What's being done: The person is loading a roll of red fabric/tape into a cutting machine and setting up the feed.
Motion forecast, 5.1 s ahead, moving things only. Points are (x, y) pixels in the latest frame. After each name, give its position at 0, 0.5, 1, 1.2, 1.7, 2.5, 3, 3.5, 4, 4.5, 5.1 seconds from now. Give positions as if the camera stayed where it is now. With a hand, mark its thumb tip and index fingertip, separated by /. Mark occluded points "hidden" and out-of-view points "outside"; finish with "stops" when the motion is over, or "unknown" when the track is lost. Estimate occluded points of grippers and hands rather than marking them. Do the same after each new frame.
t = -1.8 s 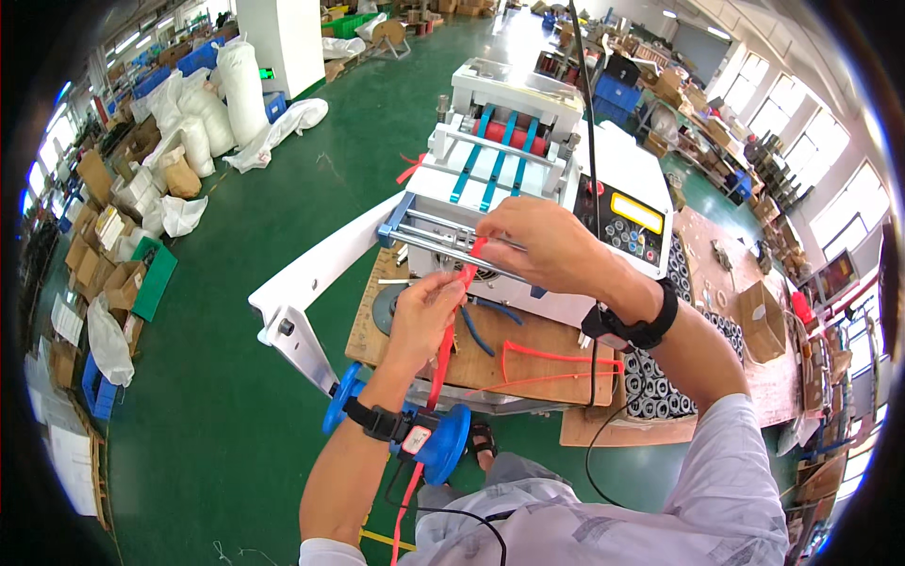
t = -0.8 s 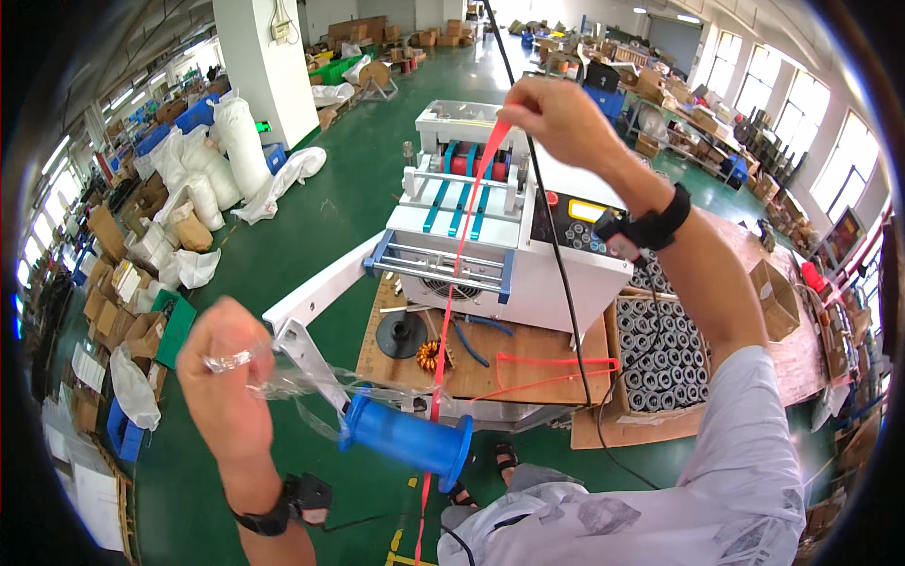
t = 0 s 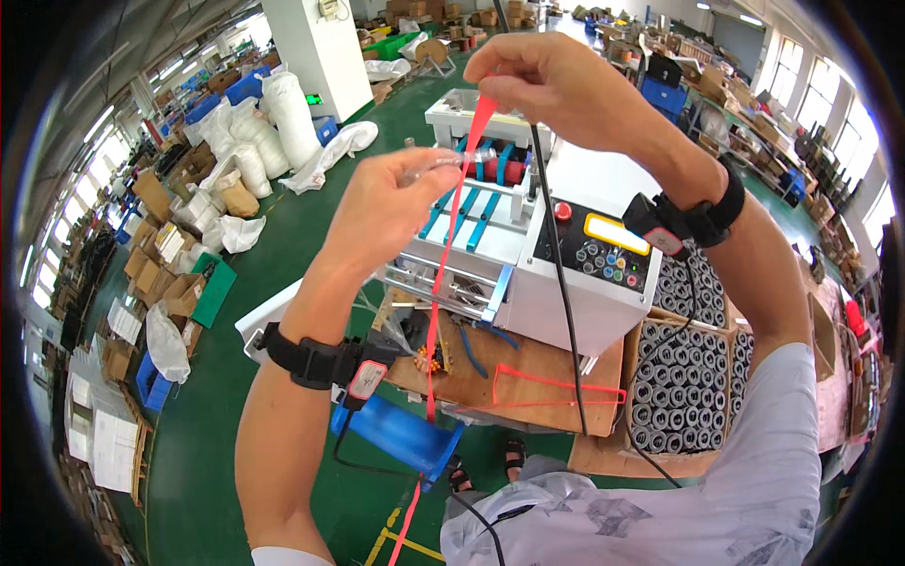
red flat tape: (444, 262) (430, 284) (423, 354) (453, 349) (457, 338) (442, 346) (507, 338) (593, 359) (515, 375) (463, 389) (454, 278)
clear plastic strip: (410, 212) (380, 281) (264, 492) (275, 558) outside hidden (285, 513) (238, 493) (230, 447) (224, 362) (261, 215)
left hand: (451, 175)/(450, 168) (437, 175)/(439, 173) (216, 444)/(231, 411) (225, 562)/(227, 545) outside unknown
right hand: (486, 92)/(483, 90) (462, 155)/(453, 114) (435, 212)/(435, 211) (458, 191)/(457, 188) (459, 169)/(454, 161) (432, 225)/(427, 215) (546, 226)/(548, 212) (650, 242)/(658, 229) (578, 257)/(596, 256) (539, 259)/(557, 259) (497, 204)/(493, 206)

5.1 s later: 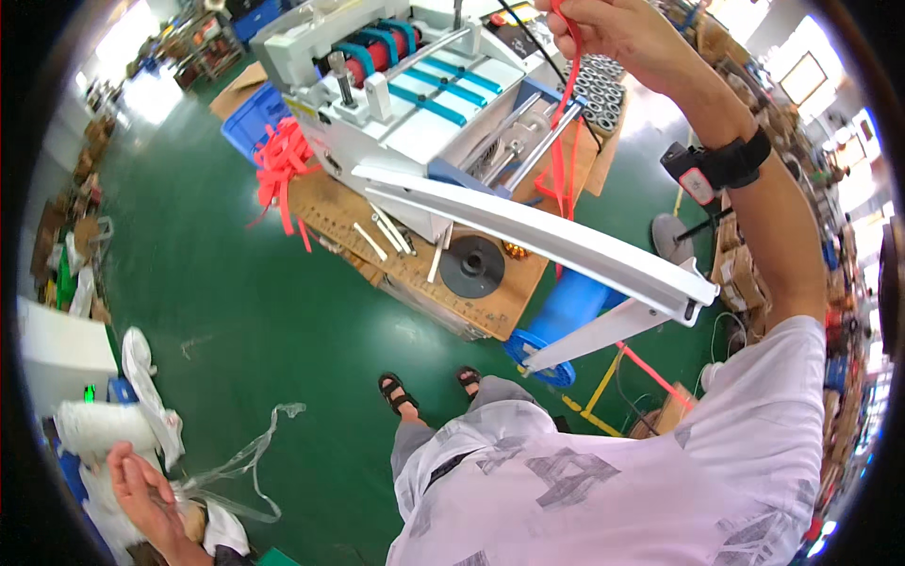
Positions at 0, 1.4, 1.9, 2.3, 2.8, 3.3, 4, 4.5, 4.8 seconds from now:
red flat tape: (566, 99) (493, 43) (510, 155) (511, 136) (469, 149) (456, 154) (429, 149) stops
clear plastic strip: (233, 474) (259, 25) (295, 48) (329, 46) (335, 73) (328, 67) (345, 66) (351, 52) (347, 50)
steel pressure bar: (424, 54) (424, 54) (424, 54) (424, 54) (453, 61) (451, 71) (450, 67) (453, 56) (451, 59)
left hand: (126, 457)/(125, 441) outside (279, 90)/(307, 76) (350, 102)/(395, 92) (368, 109)/(394, 107) (367, 107)/(390, 105) (366, 85)/(370, 85) (378, 66)/(379, 70) (376, 66)/(378, 68)
right hand: (565, 11)/(552, 18) (525, 24)/(514, 2) (552, 136)/(551, 128) (548, 114)/(549, 107) (511, 123)/(511, 110) (503, 122)/(477, 102) (485, 113)/(477, 107) stops

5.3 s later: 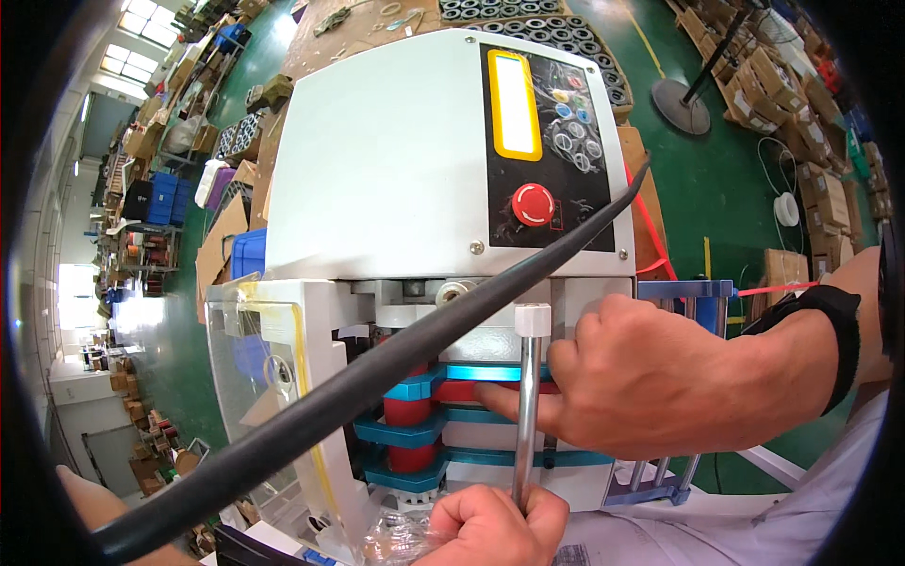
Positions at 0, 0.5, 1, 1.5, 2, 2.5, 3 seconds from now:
red flat tape: (474, 389) (448, 390) (437, 394) (501, 373) (581, 345) stops
clear plastic strip: (399, 535) (406, 533) (398, 525) (399, 508) (365, 534) hidden hidden
left hand: (463, 527)/(462, 513) (473, 538)/(471, 514) (461, 531)/(454, 527) outside/(486, 556) outside (396, 528)/(387, 522) (422, 524)/(415, 513)
right hand: (575, 403)/(511, 385) (549, 395)/(475, 376) (552, 388)/(475, 372) (612, 388)/(551, 373) (615, 124)/(572, 83) (627, 138)/(575, 85) (624, 136)/(563, 93)

